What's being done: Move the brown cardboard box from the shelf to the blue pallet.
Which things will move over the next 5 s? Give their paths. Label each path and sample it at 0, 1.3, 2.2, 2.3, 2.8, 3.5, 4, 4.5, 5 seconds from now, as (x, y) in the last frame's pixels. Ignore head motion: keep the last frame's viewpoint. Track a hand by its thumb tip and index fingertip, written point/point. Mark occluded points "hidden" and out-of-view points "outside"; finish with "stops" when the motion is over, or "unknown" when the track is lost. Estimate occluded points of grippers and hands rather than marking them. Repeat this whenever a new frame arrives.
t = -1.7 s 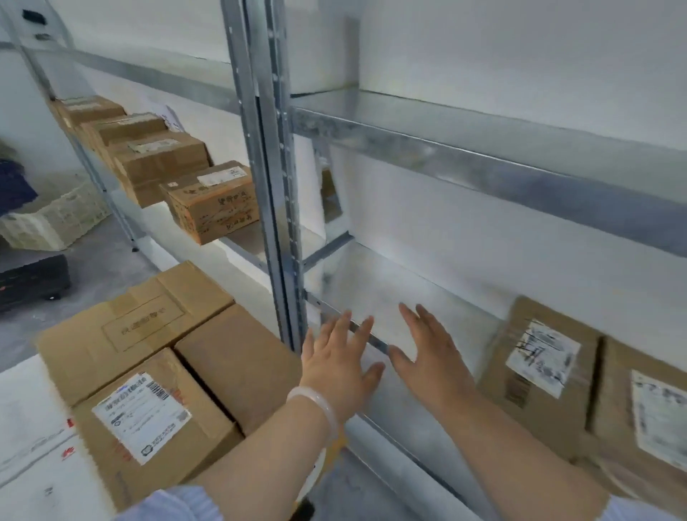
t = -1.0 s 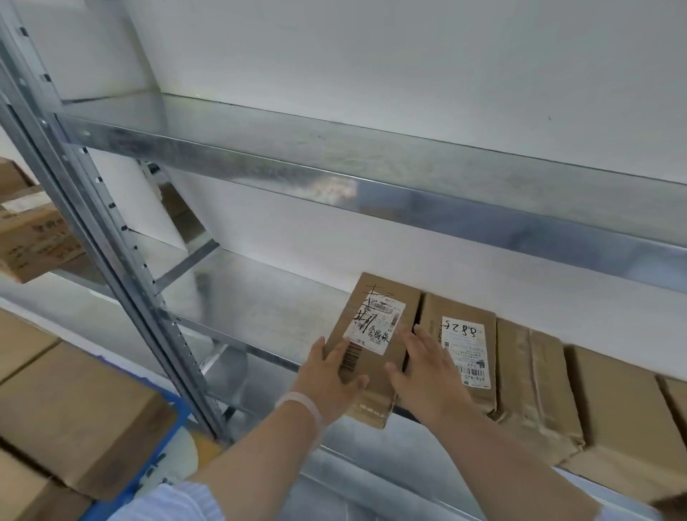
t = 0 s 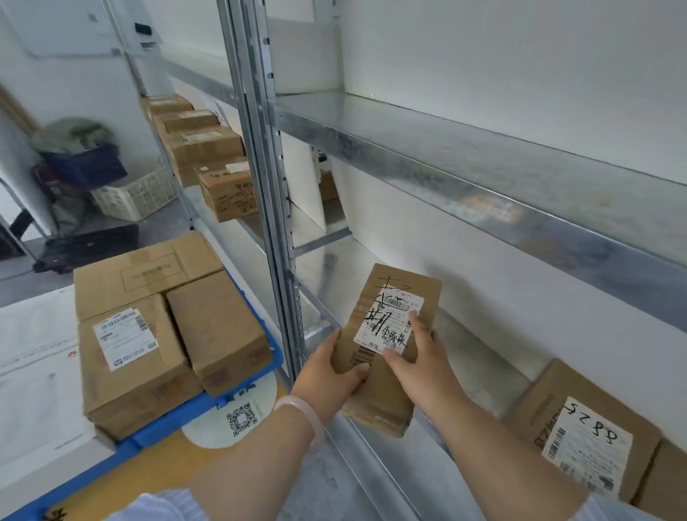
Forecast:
brown box with scribbled label: (386, 344) outside outside outside outside stops
left hand: (365, 362)/(341, 327) outside outside outside outside outside (122, 340)/(114, 286) (350, 461)/(357, 366) outside/(657, 482)
right hand: (382, 344)/(410, 307) outside/(26, 207) outside/(32, 253) (6, 298)/(43, 256) (19, 291)/(49, 255) (7, 291)/(35, 248) (111, 369)/(154, 302) (334, 477)/(412, 415) outside

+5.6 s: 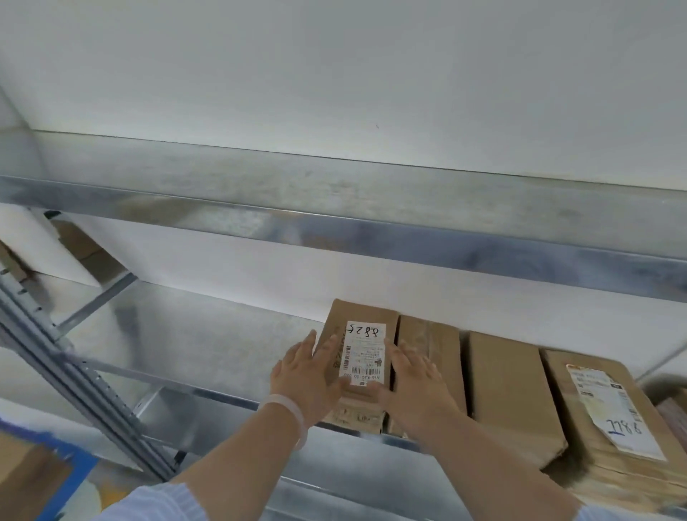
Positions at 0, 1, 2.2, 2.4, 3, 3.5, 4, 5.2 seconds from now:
brown box marked 8825: (360, 363) (296, 354) outside outside outside outside outside outside
left hand: (347, 370)/(332, 327) (278, 361)/(270, 327) outside outside outside outside outside (406, 412)/(384, 349)
right hand: (368, 377)/(387, 333) (291, 359)/(310, 320) outside outside outside outside outside (408, 442)/(425, 367)

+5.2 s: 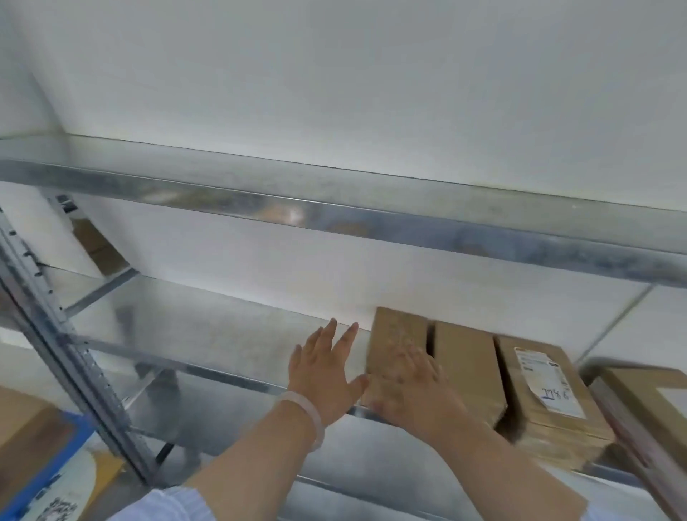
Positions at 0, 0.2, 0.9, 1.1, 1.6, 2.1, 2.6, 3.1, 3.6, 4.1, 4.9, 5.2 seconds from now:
narrow brown box with clear tape: (395, 349) (395, 349) (389, 352) (372, 349) (315, 337) (168, 351) outside outside outside outside outside outside
left hand: (369, 370)/(354, 320) (394, 377)/(380, 328) (392, 359)/(383, 329) (373, 353)/(367, 325) (311, 342)/(300, 314) (178, 363)/(140, 330) outside outside outside outside (48, 359)/(31, 311) (167, 355)/(161, 305)
right hand: (370, 393)/(388, 338) (401, 392)/(425, 344) (399, 349)/(415, 322) (377, 342)/(394, 318) (313, 337)/(329, 308) (174, 352)/(179, 313) outside outside outside outside (38, 381)/(80, 314) (159, 386)/(197, 319)

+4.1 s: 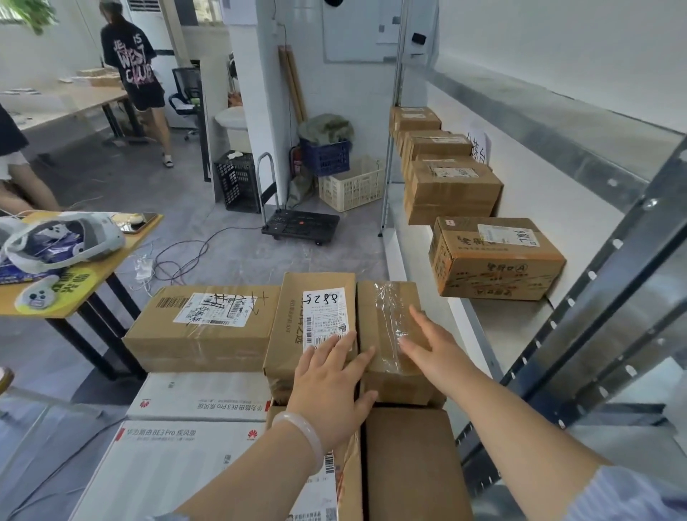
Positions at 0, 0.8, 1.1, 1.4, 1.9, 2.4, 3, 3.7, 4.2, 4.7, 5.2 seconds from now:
plain brown box: hidden hidden hidden hidden hidden hidden hidden outside (317, 474) (313, 475) (307, 467)
left hand: (375, 384)/(371, 337) outside unknown
right hand: (398, 335)/(411, 300) outside unknown

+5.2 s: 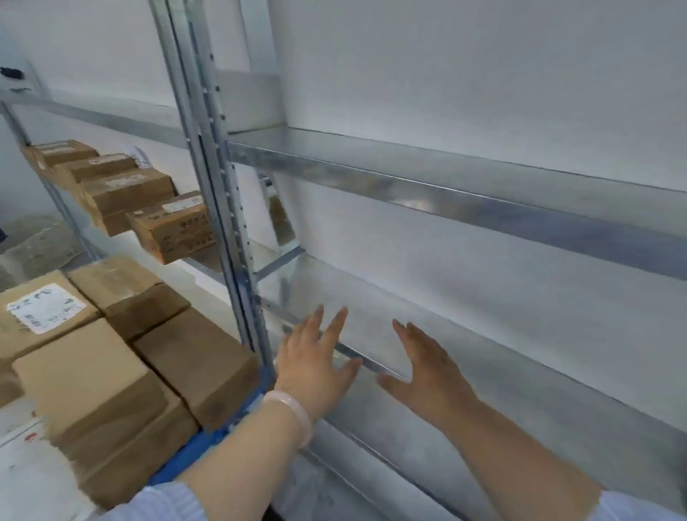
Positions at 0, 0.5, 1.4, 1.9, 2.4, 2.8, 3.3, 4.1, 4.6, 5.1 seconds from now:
worn brown box marked 7786: outside outside outside (565, 388) (278, 338) (195, 328) (178, 328) (177, 333) stops
left hand: (359, 352)/(341, 301) outside outside (567, 416)/(532, 350) (289, 361)/(245, 314) (194, 354)/(152, 317) (174, 362)/(145, 335) (194, 348)/(169, 314) (360, 369)/(349, 316) outside/(682, 423)
right hand: (376, 370)/(396, 314) outside outside (570, 387)/(579, 348) (293, 336)/(295, 294) (212, 317)/(211, 282) (184, 315)/(183, 289) (207, 328)/(214, 287) (369, 399)/(389, 334) outside

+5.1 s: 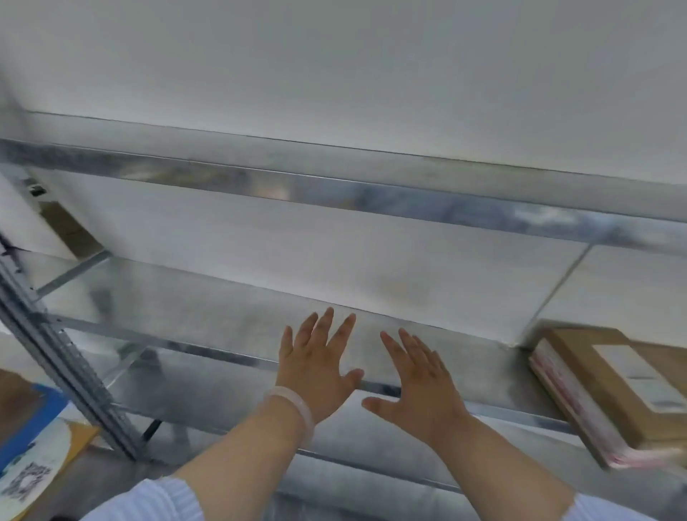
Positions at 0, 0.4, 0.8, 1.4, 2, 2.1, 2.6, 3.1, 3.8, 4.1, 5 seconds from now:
flat brown box with red-and-white tape: (612, 392) (612, 392) (612, 392) (594, 385) (577, 383) (554, 379) (389, 423) outside outside outside outside
left hand: (370, 364)/(356, 309) (569, 419)/(556, 355) (616, 415)/(602, 363) (608, 398)/(588, 367) (598, 397)/(551, 355) (584, 394)/(532, 353) (409, 459)/(343, 423) outside unknown
right hand: (372, 397)/(394, 330) (580, 440)/(608, 379) (641, 422)/(669, 390) (652, 390)/(671, 367) (613, 392)/(618, 357) (594, 390)/(595, 352) (429, 446)/(411, 376) outside outside outside outside

